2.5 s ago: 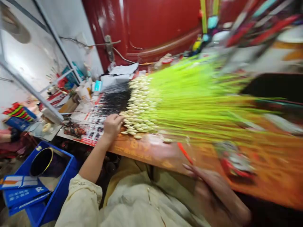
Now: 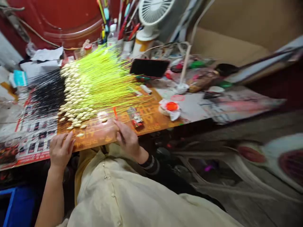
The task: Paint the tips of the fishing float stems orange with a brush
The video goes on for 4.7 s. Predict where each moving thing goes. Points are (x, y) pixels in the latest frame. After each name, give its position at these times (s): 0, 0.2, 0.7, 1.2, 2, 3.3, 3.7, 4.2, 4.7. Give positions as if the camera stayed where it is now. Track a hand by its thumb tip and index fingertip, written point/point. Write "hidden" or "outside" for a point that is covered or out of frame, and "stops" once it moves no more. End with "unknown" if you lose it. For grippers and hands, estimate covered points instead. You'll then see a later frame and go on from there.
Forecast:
orange-tipped paintbrush: (119, 126) (120, 124) (133, 123) (223, 109) (207, 103) (218, 116) (161, 133) (158, 131) (154, 131)
cream fishing float with thin stem: (80, 135) (80, 134) (82, 131) (83, 130) stops
left hand: (73, 141)/(73, 132) (102, 131)/(106, 123) (116, 123)/(118, 118) (117, 122)/(119, 117) stops
right hand: (118, 134)/(117, 123) (118, 133)/(118, 120) (130, 130)/(133, 117) (221, 107)/(207, 105) (195, 99)/(186, 102) (218, 113)/(203, 110) (157, 134)/(158, 126) (153, 132)/(156, 124) (150, 133)/(152, 125)

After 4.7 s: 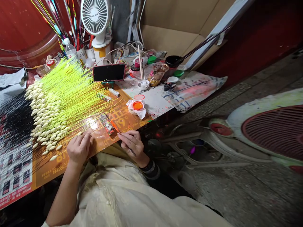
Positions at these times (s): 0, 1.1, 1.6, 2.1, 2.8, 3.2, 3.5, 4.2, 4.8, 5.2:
orange-tipped paintbrush: (124, 139) (129, 138) (129, 144) (117, 144) (116, 144) (117, 143) (113, 150) (109, 149) (110, 149) (107, 155)
left hand: (89, 138)/(91, 133) (89, 137)/(90, 133) (89, 137)/(91, 133) (90, 138)/(92, 135) (90, 139)/(92, 135) (91, 139)/(92, 135) (91, 139)/(92, 135) (91, 139)/(91, 136) (91, 139)/(91, 136) (86, 143)/(86, 139)
right hand: (122, 141)/(119, 135) (126, 138)/(124, 132) (125, 142)/(123, 137) (115, 147)/(112, 142) (115, 147)/(111, 142) (116, 147)/(113, 141) (113, 153)/(109, 147) (110, 152)/(104, 147) (111, 152)/(106, 147) (108, 158)/(102, 153)

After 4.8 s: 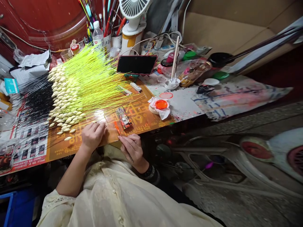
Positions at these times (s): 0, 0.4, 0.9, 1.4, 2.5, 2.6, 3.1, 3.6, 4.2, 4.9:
orange-tipped paintbrush: (124, 140) (119, 145) (116, 143) (116, 143) (110, 147) (110, 146) (109, 149) (104, 149) (105, 149) (99, 151)
left hand: (105, 127)/(105, 125) (99, 130)/(100, 126) (94, 132)/(96, 129) (93, 132)/(96, 130) (94, 132)/(96, 130) (94, 132)/(96, 130) (89, 134)/(90, 131) (88, 135)/(89, 132) (87, 135)/(89, 132) (85, 137)/(86, 134)
right hand: (122, 143)/(120, 137) (119, 148)/(115, 142) (116, 147)/(113, 141) (116, 147)/(113, 141) (111, 150)/(105, 143) (111, 150)/(106, 143) (109, 153)/(104, 147) (105, 151)/(99, 146) (106, 152)/(100, 147) (101, 154)/(93, 148)

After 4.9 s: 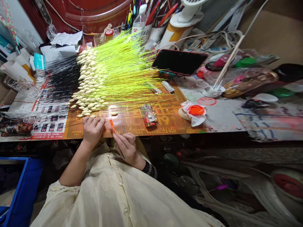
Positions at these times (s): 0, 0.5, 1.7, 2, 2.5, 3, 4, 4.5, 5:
orange-tipped paintbrush: (117, 139) (118, 139) (112, 140) (112, 140) (107, 142) stops
left hand: (105, 122)/(106, 120) (104, 122)/(105, 120) (98, 124)/(101, 120) (97, 124)/(99, 120) (95, 124)/(97, 121) (95, 125)/(98, 120) (93, 125)/(95, 119) stops
right hand: (117, 142)/(114, 135) (118, 142)/(114, 135) (111, 143)/(107, 136) (112, 142)/(109, 136) (108, 145)/(103, 138) (107, 143)/(101, 136) (107, 145)/(102, 138) stops

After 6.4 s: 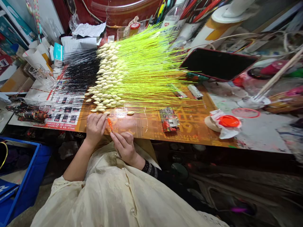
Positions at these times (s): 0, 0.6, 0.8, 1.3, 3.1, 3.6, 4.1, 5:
orange-tipped paintbrush: (115, 137) (115, 137) (115, 137) (117, 140) hidden hidden (167, 136) (242, 157)
left hand: (105, 120)/(107, 114) (105, 121)/(107, 114) (105, 121)/(107, 114) (105, 121)/(107, 114) outside unknown

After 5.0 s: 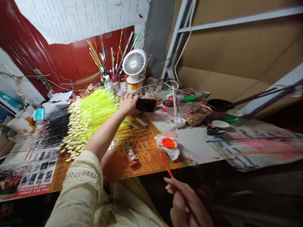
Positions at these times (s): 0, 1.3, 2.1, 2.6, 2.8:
orange-tipped paintbrush: (179, 189) (117, 178) (115, 180) (115, 183) (110, 182)
cream fishing float with thin stem: hidden (80, 159) (72, 167) (70, 172) (57, 176)
left hand: (137, 112)/(139, 98) (75, 160)/(76, 157) (66, 172)/(69, 170) (64, 178)/(67, 175) (49, 182)/(53, 177)
right hand: (175, 192)/(166, 180) (118, 181)/(111, 172) (116, 183)/(108, 174) (115, 187)/(108, 179) (111, 185)/(103, 178)

